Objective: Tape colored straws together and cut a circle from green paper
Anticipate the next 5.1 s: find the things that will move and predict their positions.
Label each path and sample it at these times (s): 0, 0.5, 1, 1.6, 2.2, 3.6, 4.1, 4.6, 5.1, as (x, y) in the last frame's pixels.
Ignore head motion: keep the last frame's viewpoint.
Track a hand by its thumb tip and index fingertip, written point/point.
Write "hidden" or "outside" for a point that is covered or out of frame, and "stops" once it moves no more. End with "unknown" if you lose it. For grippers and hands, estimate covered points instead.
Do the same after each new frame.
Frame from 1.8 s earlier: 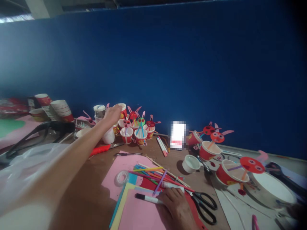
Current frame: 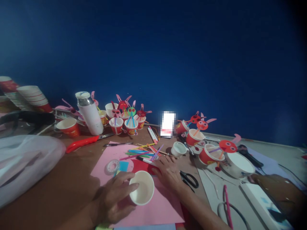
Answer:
red paper cup with white inside: (141, 188) (143, 187) (143, 185) (140, 181) (140, 181) (141, 180) (140, 180) (140, 179) (108, 148)
black-handled scissors: (186, 178) (186, 178) (186, 178) (179, 170) (185, 167) (193, 173) stops
left hand: (130, 202)/(136, 186) (139, 206)/(140, 166) (138, 202)/(138, 165) (138, 196)/(135, 162) (139, 196)/(136, 161) (138, 196)/(138, 162) (137, 196)/(136, 162) (138, 196)/(135, 161) (115, 153)/(101, 137)
right hand: (155, 166)/(155, 163) (170, 168)/(168, 163) (168, 164)/(163, 160) (176, 171)/(176, 166) (188, 170)/(183, 166) (167, 154)/(164, 155) (160, 151)/(159, 150) (147, 150)/(147, 150) (153, 153)/(155, 155)

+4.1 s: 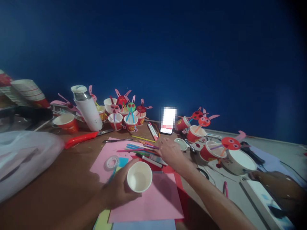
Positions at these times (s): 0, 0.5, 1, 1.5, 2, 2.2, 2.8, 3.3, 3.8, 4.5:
red paper cup with white inside: (140, 177) (139, 176) (106, 144) stops
yellow straw: (143, 139) (143, 139) (143, 139) (143, 139) (143, 139) (143, 138) (146, 148) (134, 188) (138, 191) (131, 189)
left hand: (136, 192)/(136, 159) (137, 192)/(134, 157) (114, 150)/(99, 133) (113, 148)/(103, 133) (103, 147)/(96, 133) (120, 160)/(125, 157) (136, 158)/(139, 164) (148, 171)/(146, 177) (146, 172)/(147, 178) (140, 166)/(142, 168)
right hand: (160, 148)/(159, 147) (147, 147)/(147, 146) (153, 149)/(155, 151) (155, 149)/(156, 151) (155, 139)/(154, 140) (154, 139)/(153, 140) (159, 157)/(158, 160) (150, 168)/(149, 168) (149, 162)/(147, 169) (152, 146)/(151, 149)

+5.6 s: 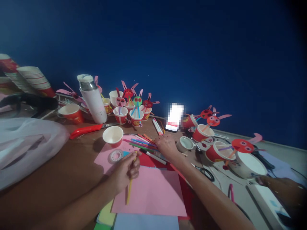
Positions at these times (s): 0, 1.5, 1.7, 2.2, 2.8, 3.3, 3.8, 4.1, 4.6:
yellow straw: (130, 181) (136, 176) (136, 175) (135, 174) stops
short orange straw: (150, 139) (138, 161) (138, 161) (136, 162) stops
purple straw: hidden hidden hidden hidden hidden hidden (149, 141) (158, 130) (151, 150)
left hand: (137, 153)/(139, 155) (137, 153)/(140, 150) (138, 154)/(140, 153) (134, 150)/(135, 150) (133, 148)/(133, 149) (136, 152)/(137, 152) stops
right hand: (158, 141)/(158, 143) (144, 175)/(144, 179) (142, 173)/(145, 180) (140, 175)/(148, 184) (148, 166)/(148, 173) (153, 143)/(153, 145) (156, 143)/(155, 145) (166, 142)/(165, 143) (155, 160)/(153, 159)

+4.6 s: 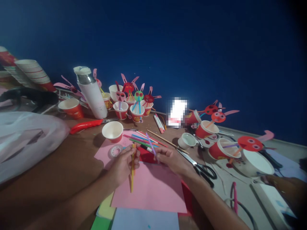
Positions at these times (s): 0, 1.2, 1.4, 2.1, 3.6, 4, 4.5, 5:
yellow straw: (133, 169) (133, 168) (134, 169) (135, 169) (134, 169) (134, 169) (133, 169) (135, 176)
short orange straw: (134, 158) (134, 159) (135, 159) (136, 159) (135, 159) (135, 159) (135, 159) (137, 164)
purple straw: (152, 146) (140, 162) (138, 162) (134, 161) (155, 136) stops
white marker with black cap: (151, 150) (151, 150) (151, 150) (151, 150) (151, 154) (153, 159) stops
left hand: (137, 150)/(138, 147) (137, 149)/(136, 148) (136, 149)/(137, 147) (134, 148)/(139, 145) (135, 150)/(138, 146) (135, 150)/(138, 147) (135, 150)/(138, 147) (140, 155)/(142, 153)
right hand: (155, 156)/(153, 155) (141, 173)/(146, 173) (139, 174)/(144, 174) (142, 170)/(145, 170) (158, 152)/(158, 153) (157, 145)/(155, 145) stops

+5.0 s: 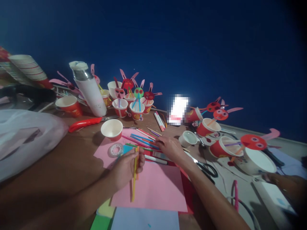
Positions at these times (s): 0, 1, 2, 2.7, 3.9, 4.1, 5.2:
yellow straw: (135, 175) (135, 174) (134, 160) (136, 167) (139, 173) (136, 169) (151, 174)
short orange straw: (137, 163) (137, 162) (135, 156) (136, 158) (140, 163) (137, 158) (138, 161)
pink straw: hidden hidden (132, 160) (134, 161) (137, 170) (134, 166) (135, 170)
left hand: (140, 153)/(142, 152) (140, 153)/(142, 152) (129, 144)/(135, 144) (136, 150)/(136, 146) (140, 154)/(142, 150) (136, 149)/(136, 145) (138, 150)/(140, 148)
right hand: (158, 142)/(156, 143) (151, 142)/(151, 143) (143, 175)/(145, 181) (141, 178)/(143, 184) (151, 160)/(145, 158) (144, 178)/(138, 175) (161, 163)/(159, 152)

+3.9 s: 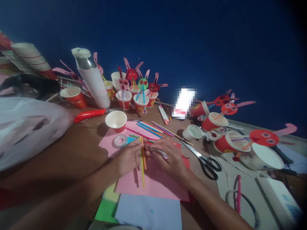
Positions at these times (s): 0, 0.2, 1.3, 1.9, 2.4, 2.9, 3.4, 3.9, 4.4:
yellow straw: (142, 163) (140, 159) (155, 164) (148, 172) (144, 173) (143, 172) (142, 168) (142, 160) (142, 162)
short orange straw: (144, 154) (141, 148) (142, 152) (145, 164) (145, 162) (145, 161) (146, 159) (143, 153) (143, 155)
pink straw: (141, 160) (138, 156) (139, 161) (143, 175) (140, 177) (140, 174) (139, 168) (139, 161) (140, 162)
left hand: (144, 145)/(146, 141) (140, 140)/(140, 136) (142, 141)/(144, 139) (152, 150)/(156, 146) (153, 154)/(154, 156) (152, 154)/(152, 157) (149, 149)/(150, 149) (144, 143)/(145, 141) (145, 146)/(145, 141)
right hand: (155, 151)/(150, 149) (148, 168)/(142, 165) (165, 153)/(164, 143) (152, 148)/(146, 146) (152, 149)/(145, 144) (152, 149)/(144, 143) (153, 146)/(148, 141) (146, 155)/(147, 166) (145, 157)/(149, 164)

